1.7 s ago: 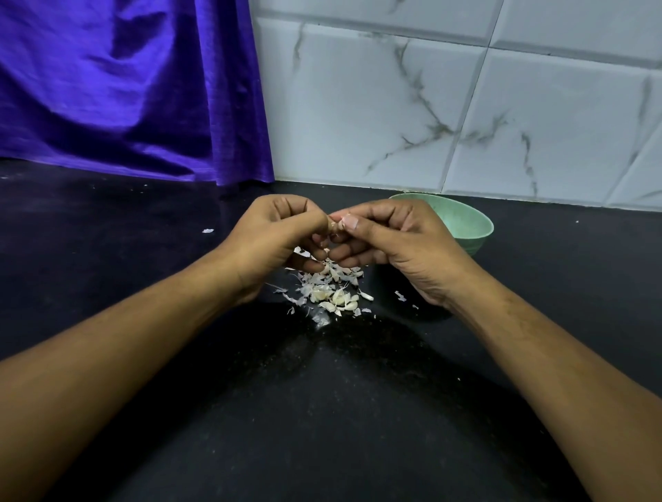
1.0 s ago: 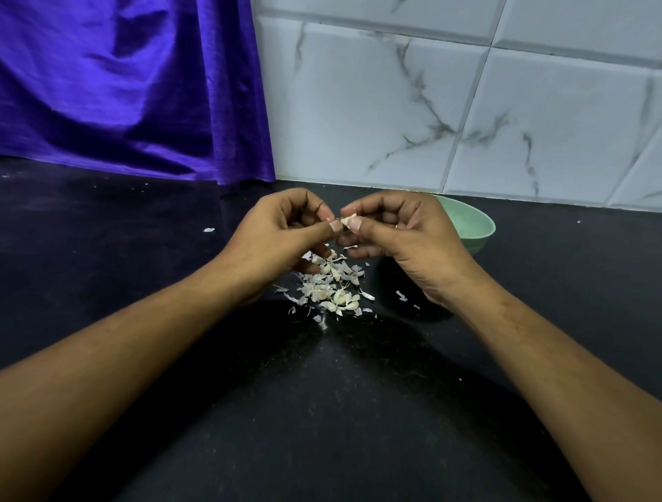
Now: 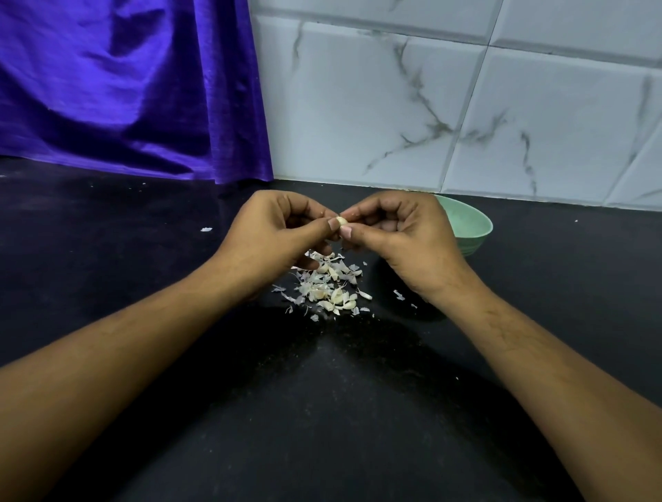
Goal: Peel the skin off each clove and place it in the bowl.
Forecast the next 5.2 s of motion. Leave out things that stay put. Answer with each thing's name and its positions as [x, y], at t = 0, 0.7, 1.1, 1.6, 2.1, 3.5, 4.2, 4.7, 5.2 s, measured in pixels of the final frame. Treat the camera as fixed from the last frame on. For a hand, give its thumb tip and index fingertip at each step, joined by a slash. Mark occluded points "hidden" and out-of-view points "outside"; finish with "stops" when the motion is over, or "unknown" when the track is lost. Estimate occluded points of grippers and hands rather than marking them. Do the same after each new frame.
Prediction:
left hand: [334, 224]/[335, 229] [330, 220]/[331, 230] [336, 221]/[335, 226] [333, 225]/[330, 233] [333, 222]/[332, 230] [335, 225]/[312, 240] [309, 235]/[323, 234] [321, 240]/[323, 238] [340, 241]/[329, 249]
right hand: [344, 231]/[344, 220] [340, 231]/[340, 214] [343, 230]/[342, 212] [339, 234]/[337, 222] [342, 232]/[339, 219] [412, 194]/[413, 190] [360, 247]/[339, 228] [357, 257]/[345, 259] [342, 248]/[339, 241]

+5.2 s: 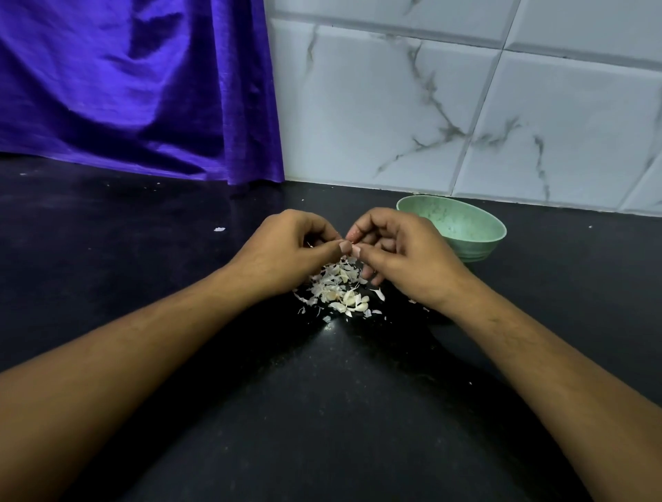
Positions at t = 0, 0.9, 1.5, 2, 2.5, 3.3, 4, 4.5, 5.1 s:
small slender garlic clove: [350, 247] [351, 245] [344, 228] [356, 219] [353, 232] [347, 234] [351, 225] [350, 230] [356, 220]
left hand: [353, 243]/[342, 251] [354, 248]/[342, 251] [347, 242]/[353, 252] [333, 219]/[327, 247] [347, 232]/[348, 232] [344, 237]/[344, 245] [349, 229]/[351, 233] [346, 234]/[348, 242] [348, 229]/[333, 243]
right hand: [354, 250]/[352, 243] [353, 249]/[352, 245] [348, 231]/[349, 230] [357, 227]/[356, 215] [358, 235]/[359, 226] [350, 234]/[354, 226] [356, 228]/[358, 225] [351, 241]/[356, 230] [359, 228]/[357, 218]

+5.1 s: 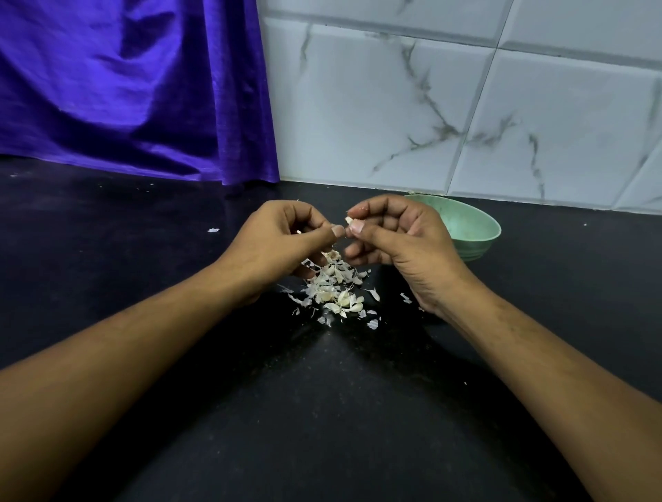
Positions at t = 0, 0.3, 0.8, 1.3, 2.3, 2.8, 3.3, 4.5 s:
garlic clove with papery skin: [345, 298] [345, 298] [345, 298] [345, 298] [352, 258] hidden hidden [344, 247]
left hand: [342, 229]/[327, 243] [339, 229]/[337, 229] [337, 226]/[332, 231] [341, 227]/[322, 233] [342, 229]/[335, 243] [349, 259]/[342, 255] [319, 249]/[327, 246] [348, 238]/[336, 252]
right hand: [353, 228]/[351, 218] [351, 233]/[346, 220] [414, 182]/[412, 180] [402, 183]/[403, 184] [348, 266]/[353, 260] [350, 264]/[354, 255] [333, 294]/[321, 282] [345, 252]/[345, 247]

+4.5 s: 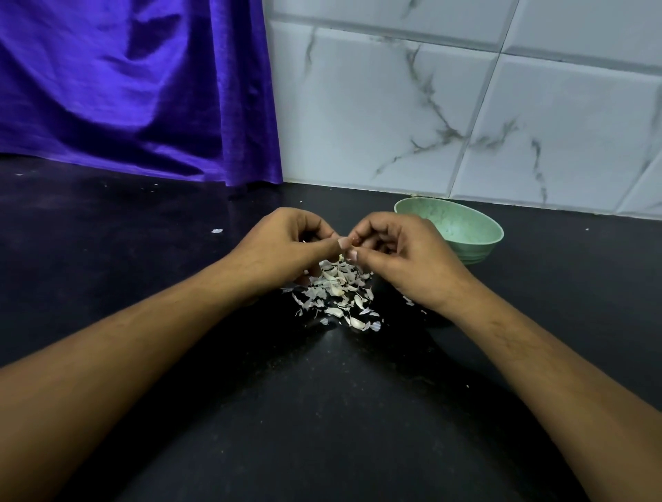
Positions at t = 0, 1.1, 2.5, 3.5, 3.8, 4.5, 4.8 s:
garlic clove with papery skin: [348, 248] [343, 246] [346, 229] [347, 228] [344, 225] [375, 200] [357, 220]
left hand: [352, 240]/[340, 254] [333, 247]/[336, 258] [340, 229]/[343, 238] [339, 228]/[342, 235] [338, 228]/[340, 234] [326, 227]/[327, 236] [335, 223]/[328, 240]
right hand: [349, 254]/[349, 249] [343, 253]/[343, 249] [354, 235]/[344, 220] [355, 230]/[344, 216] [348, 232]/[334, 220] [374, 204]/[369, 186] [360, 226]/[360, 216]

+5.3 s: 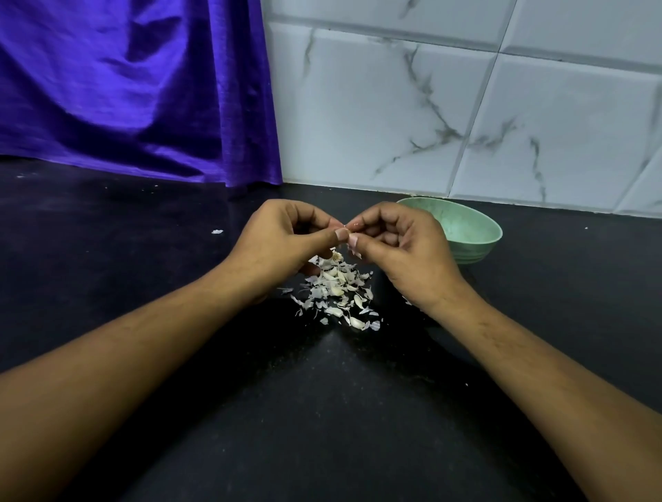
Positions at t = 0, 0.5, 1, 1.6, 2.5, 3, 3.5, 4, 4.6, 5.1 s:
garlic clove with papery skin: [349, 235] [347, 231] [343, 233] [374, 202] [346, 235] [347, 237] [344, 232] [351, 220] [348, 234] [342, 240]
left hand: [344, 232]/[342, 234] [342, 233]/[340, 238] [339, 233]/[339, 238] [322, 229]/[324, 239] [343, 233]/[339, 241] [342, 237]/[340, 244] [335, 230]/[335, 239] [339, 225]/[338, 236] [341, 233]/[340, 240] [335, 240]/[340, 248]
right hand: [351, 239]/[352, 232] [350, 237]/[349, 231] [342, 244]/[347, 233] [370, 209]/[372, 197] [352, 240]/[348, 232] [351, 241]/[347, 233] [341, 241]/[342, 231] [356, 224]/[349, 212] [352, 238]/[342, 227] [350, 241]/[339, 230]

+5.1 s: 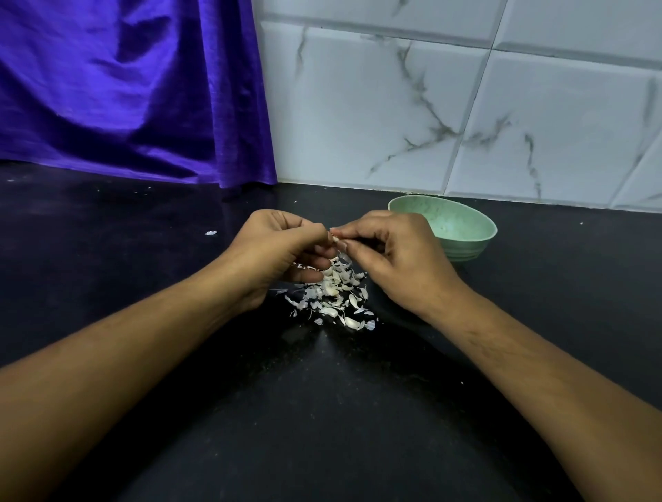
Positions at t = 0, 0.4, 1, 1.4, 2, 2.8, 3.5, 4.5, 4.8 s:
garlic clove with papery skin: [336, 240] [329, 239] [338, 218] [362, 198] [341, 223] [343, 228] [341, 228] [350, 226] [355, 222]
left hand: [329, 240]/[334, 248] [324, 240]/[331, 244] [335, 229]/[334, 235] [316, 228]/[320, 239] [342, 231]/[333, 229] [336, 233]/[335, 234] [333, 232]/[335, 243] [337, 233]/[324, 238] [329, 239]/[328, 231]
right hand: [344, 241]/[332, 229] [337, 240]/[328, 232] [343, 225]/[336, 214] [367, 202]/[355, 197] [351, 225]/[349, 217] [349, 227]/[346, 223] [344, 230]/[338, 228] [350, 234]/[351, 221] [354, 228]/[356, 217]

